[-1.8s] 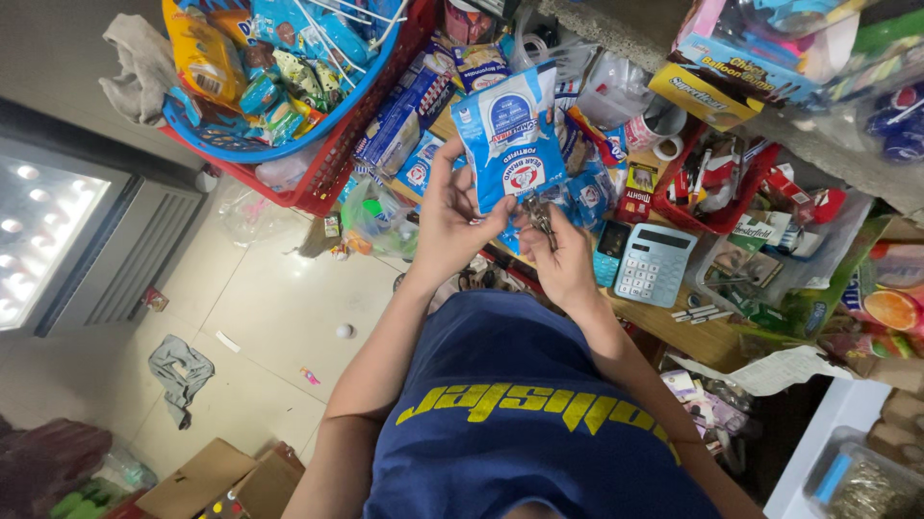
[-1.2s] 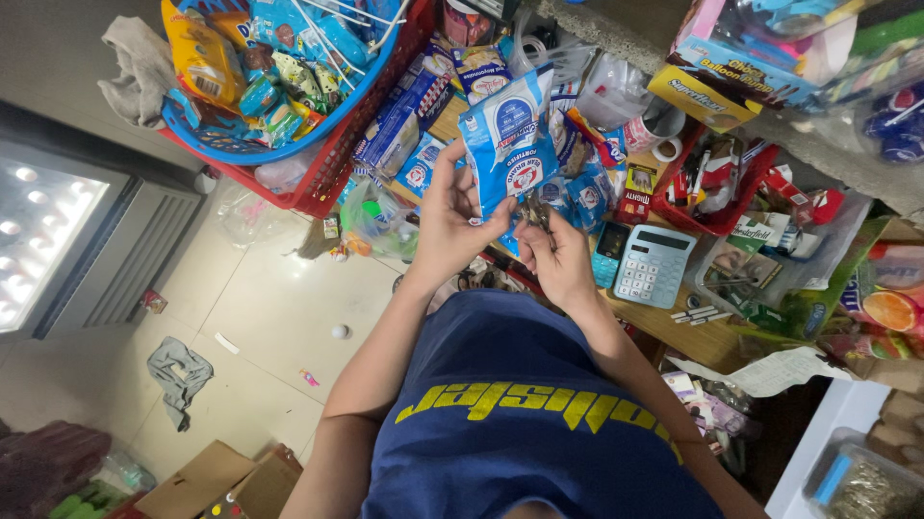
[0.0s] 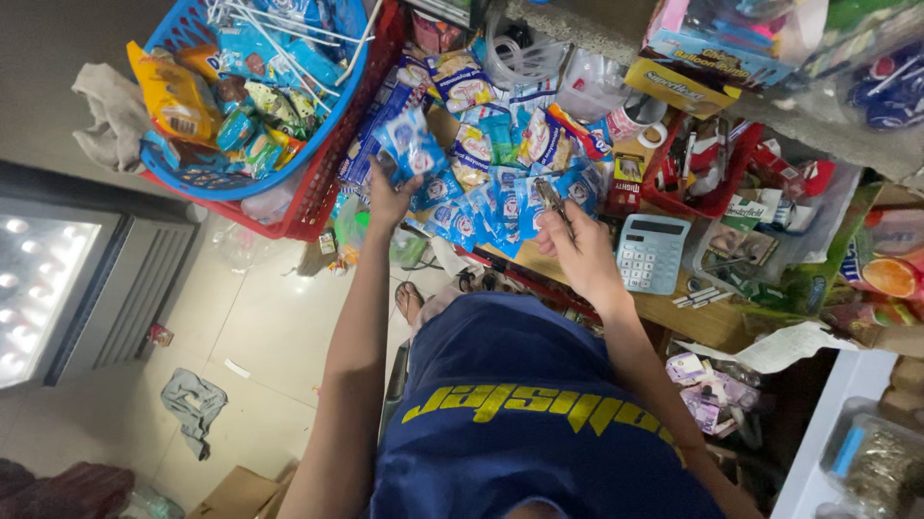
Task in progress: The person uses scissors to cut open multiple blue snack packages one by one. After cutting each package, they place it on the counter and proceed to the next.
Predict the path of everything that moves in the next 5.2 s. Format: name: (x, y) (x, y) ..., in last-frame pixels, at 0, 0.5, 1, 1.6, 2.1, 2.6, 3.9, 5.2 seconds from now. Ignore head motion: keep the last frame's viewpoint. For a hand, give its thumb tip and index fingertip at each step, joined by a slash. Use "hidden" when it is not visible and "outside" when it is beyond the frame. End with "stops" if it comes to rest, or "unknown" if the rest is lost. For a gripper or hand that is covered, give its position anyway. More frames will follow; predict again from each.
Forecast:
small metal scissors: (552, 202) (589, 218) (593, 225) (590, 171) (510, 233) (510, 243) (535, 220) (578, 189)
blue Bear Brand sachet: hidden hidden (487, 114) (499, 173) (433, 170) (447, 184) (422, 160) (422, 152)
left hand: (422, 174)/(374, 147) (475, 130)/(468, 101) (484, 89)/(479, 94) (493, 228)/(469, 207) (454, 217)/(425, 176) (468, 229)/(437, 189) (436, 178)/(398, 152) (500, 163)/(509, 130)
right hand: (547, 216)/(542, 226) (580, 227)/(580, 235) (587, 230)/(577, 228) (533, 191)/(547, 169) (498, 240)/(490, 232) (491, 254)/(495, 249) (535, 232)/(521, 244) (564, 201)/(549, 196)

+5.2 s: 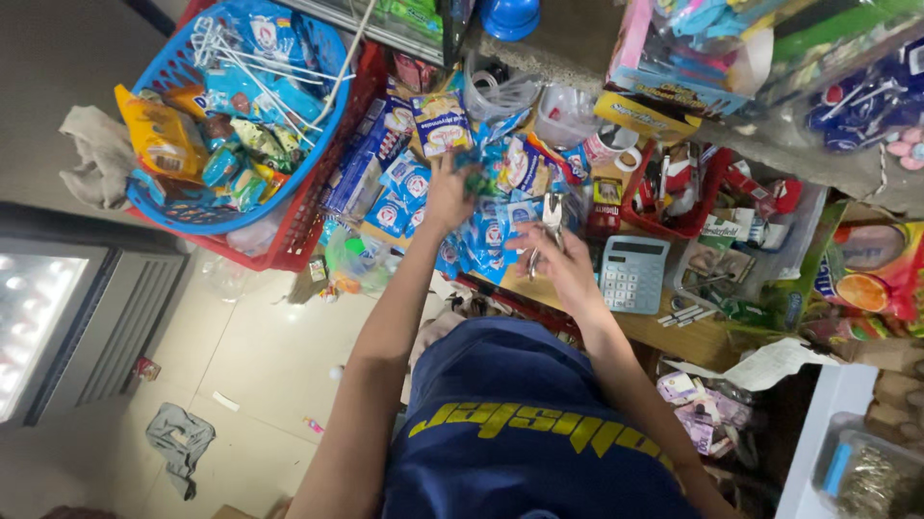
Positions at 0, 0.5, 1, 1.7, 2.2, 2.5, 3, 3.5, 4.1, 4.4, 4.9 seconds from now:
small metal scissors: (550, 221) (552, 235) (544, 231) (529, 223) (531, 227) (533, 231) (562, 222) (518, 225) (499, 257) (480, 270) (478, 267)
blue Bear Brand sachet: hidden (494, 156) (510, 197) (475, 280) (453, 257) (443, 223) (458, 262) (441, 242) (415, 207) stops
left hand: (477, 196)/(484, 164) (504, 168)/(497, 140) (493, 266)/(495, 244) (448, 302)/(452, 279) (421, 258)/(419, 248) (458, 276)/(449, 248) (448, 302)/(452, 275) (376, 235)/(394, 207) (442, 263)/(389, 215) (438, 266)/(379, 212) (443, 271)/(385, 211)
right hand: (536, 233)/(523, 228) (536, 243)/(524, 242) (512, 217)/(510, 199) (506, 251)/(504, 242) (495, 256)/(506, 241) (492, 252)/(506, 240) (525, 242)/(516, 223) (495, 253)/(499, 247) (477, 269)/(471, 271) (463, 279)/(467, 274) (464, 278)/(469, 266)

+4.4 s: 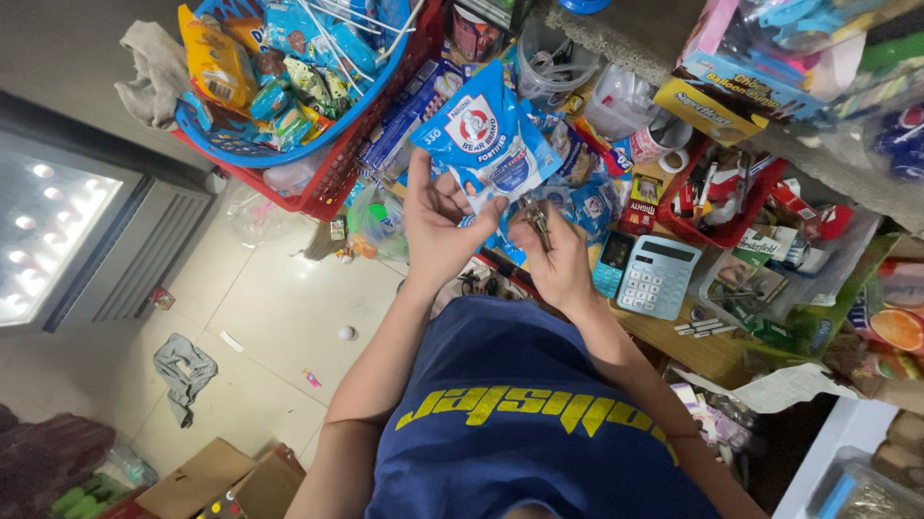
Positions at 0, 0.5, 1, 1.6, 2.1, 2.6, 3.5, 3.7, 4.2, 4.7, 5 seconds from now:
small metal scissors: (536, 219) (533, 217) (534, 202) (605, 202) (600, 239) (594, 179) (511, 228) (515, 228) stops
blue Bear Brand sachet: (485, 140) (490, 143) (476, 127) (454, 138) hidden hidden hidden hidden hidden hidden hidden
blue Bear Brand sachet: hidden hidden hidden hidden (545, 110) (530, 155) (467, 142) (474, 149) (467, 152) (473, 162) (473, 159)
left hand: (501, 202)/(453, 137) (505, 208)/(460, 137) (486, 185)/(447, 130) (481, 151)/(468, 123) (553, 122)/(545, 106) (506, 132)/(500, 112) (473, 206)/(460, 167) (477, 210)/(469, 175) (477, 210)/(464, 177) (484, 220)/(467, 183) (484, 220)/(467, 183)
right hand: (518, 225)/(521, 222) (518, 224)/(524, 215) (531, 214)/(523, 219) (602, 208)/(582, 220) (595, 249)/(588, 251) (571, 198)/(570, 192) (493, 233)/(495, 230) (496, 233)/(501, 229) (496, 237)/(504, 232) stops

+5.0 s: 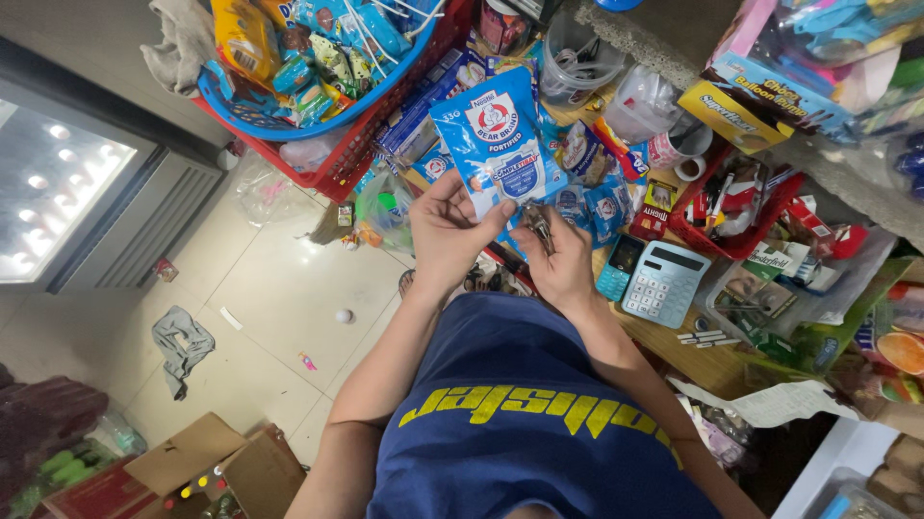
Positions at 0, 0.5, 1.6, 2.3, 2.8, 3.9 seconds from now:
blue Bear Brand sachet: (500, 144) (492, 126) (496, 126) hidden hidden hidden
blue Bear Brand sachet: hidden hidden (525, 204) (512, 143) (393, 87) (410, 170)
white plastic hanger with hooks: (375, 20) (375, 20) (375, 20) (375, 20) (375, 20) outside
left hand: (507, 206)/(492, 167) (497, 193)/(484, 161) (511, 197)/(521, 174) (494, 128)/(490, 119) (374, 66)/(377, 64) outside
right hand: (514, 228)/(524, 217) (521, 238)/(522, 233) (637, 217)/(631, 187) (516, 178)/(518, 154) (396, 117)/(408, 98) (415, 161)/(419, 158)

